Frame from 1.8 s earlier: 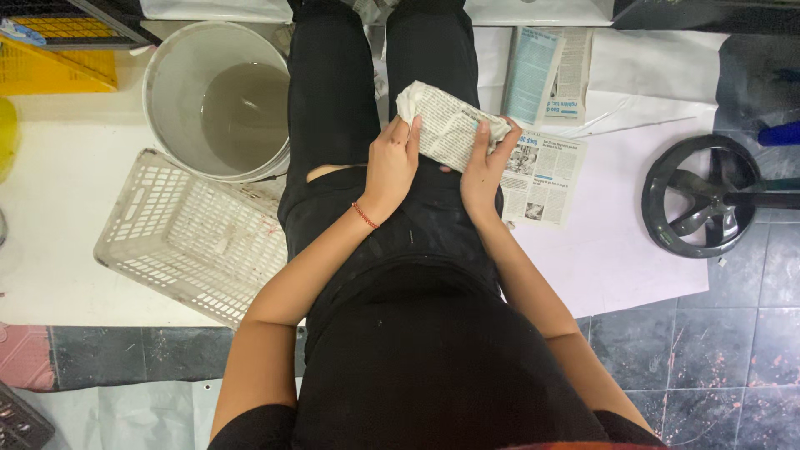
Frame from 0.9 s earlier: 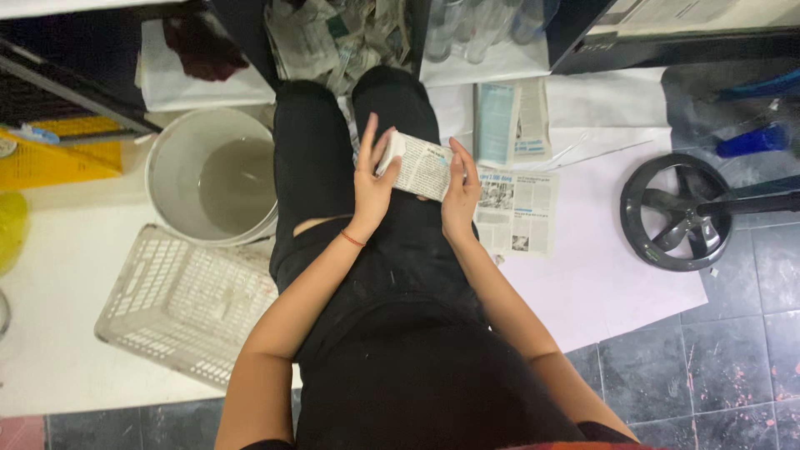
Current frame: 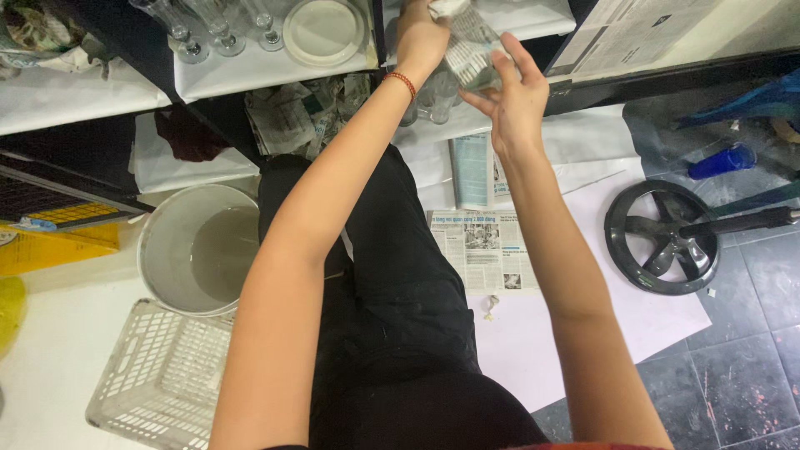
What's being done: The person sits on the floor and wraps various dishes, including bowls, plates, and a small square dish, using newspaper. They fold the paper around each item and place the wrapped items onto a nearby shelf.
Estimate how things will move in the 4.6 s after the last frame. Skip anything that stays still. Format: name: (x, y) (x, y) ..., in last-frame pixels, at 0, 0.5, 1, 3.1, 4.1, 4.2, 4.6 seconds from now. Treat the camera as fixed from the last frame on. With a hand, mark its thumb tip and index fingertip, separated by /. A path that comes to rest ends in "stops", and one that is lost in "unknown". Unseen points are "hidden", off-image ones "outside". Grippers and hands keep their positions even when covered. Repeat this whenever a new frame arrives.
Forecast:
newspaper-wrapped square dish: (470, 45) (484, 15) (480, 14) outside stops
left hand: (446, 13)/outside (467, 13)/outside (462, 18)/(460, 3) (492, 27)/outside (273, 125)/(278, 117) (244, 118)/(253, 115) (241, 124)/(237, 108)
right hand: (499, 56)/(502, 36) (487, 18)/outside (469, 35)/(494, 5) outside (305, 135)/(296, 128) (307, 142)/(294, 135) (312, 152)/(287, 130)

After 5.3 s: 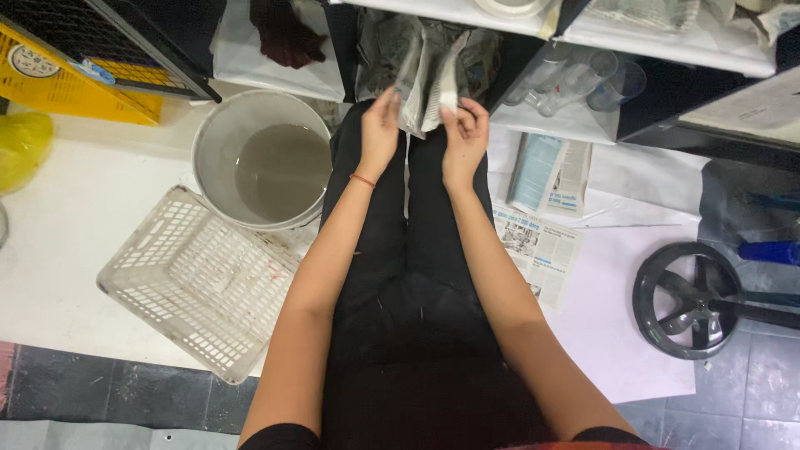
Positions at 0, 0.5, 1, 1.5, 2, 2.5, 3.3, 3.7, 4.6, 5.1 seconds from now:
newspaper sheet with blue headline: (425, 77) (415, 116) (398, 149) (413, 180) (399, 194) (381, 169) (424, 186) (432, 188) (463, 203) (440, 198)
small round white plate: (510, 4) hidden hidden hidden hidden (502, 9) (432, 179) (441, 189) (452, 197) hidden
left hand: (396, 97)/(392, 83) (378, 140)/(371, 128) (339, 141)/(338, 133) (357, 152)/(343, 119) (468, 246)/(480, 193) (453, 174)/(463, 151) (452, 238)/(458, 225) (373, 169)/(355, 142) (465, 228)/(454, 184) (463, 233)/(458, 195)
right hand: (448, 112)/(461, 103) (404, 167)/(438, 120) (464, 156)/(459, 157) (490, 144)/(495, 145) (495, 34)/(509, 6) (512, 37)/(519, 24) (450, 212)/(449, 205) (455, 215)/(456, 210) (501, 188)/(506, 184) (463, 176)/(476, 154)

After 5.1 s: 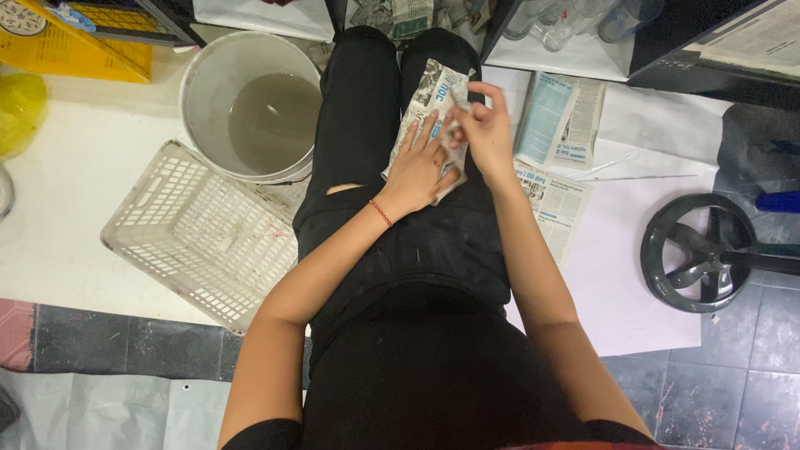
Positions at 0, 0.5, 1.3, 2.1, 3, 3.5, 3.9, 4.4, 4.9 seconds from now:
newspaper sheet with blue headline: (432, 135) (423, 126) (430, 122) (436, 113) (430, 120) (435, 137) (442, 130) (649, 103) (735, 72)
left hand: (456, 171)/(451, 133) (445, 187)/(434, 157) (402, 152)/(404, 156) (419, 167)/(437, 138) (413, 139)/(412, 117) (432, 116)/(431, 106) (442, 142)/(445, 121) (630, 126)/(652, 100) outside
right hand: (457, 110)/(470, 87) (450, 114)/(450, 90) (429, 184)/(424, 151) (465, 111)/(484, 98) (442, 132)/(443, 121) (446, 133)/(461, 128) (457, 127)/(468, 126) (671, 112)/(668, 96) (761, 63)/(765, 56)

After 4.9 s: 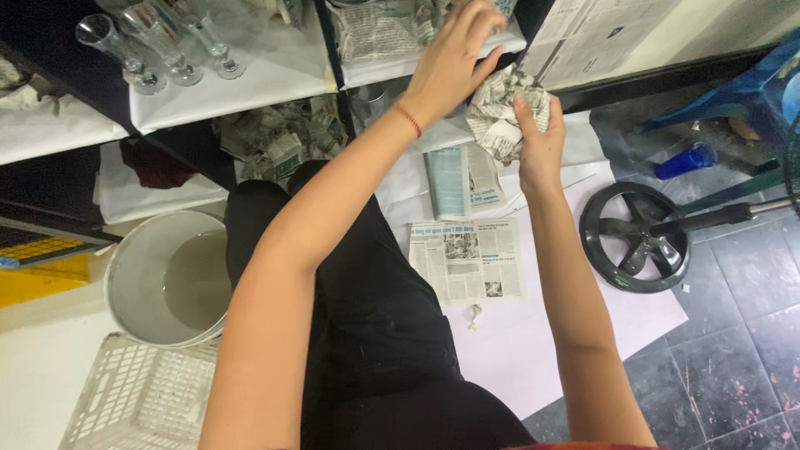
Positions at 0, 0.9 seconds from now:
newspaper sheet with blue headline: (508, 112) (497, 129)
right hand: (518, 102)/(522, 94) (507, 116)/(506, 114)

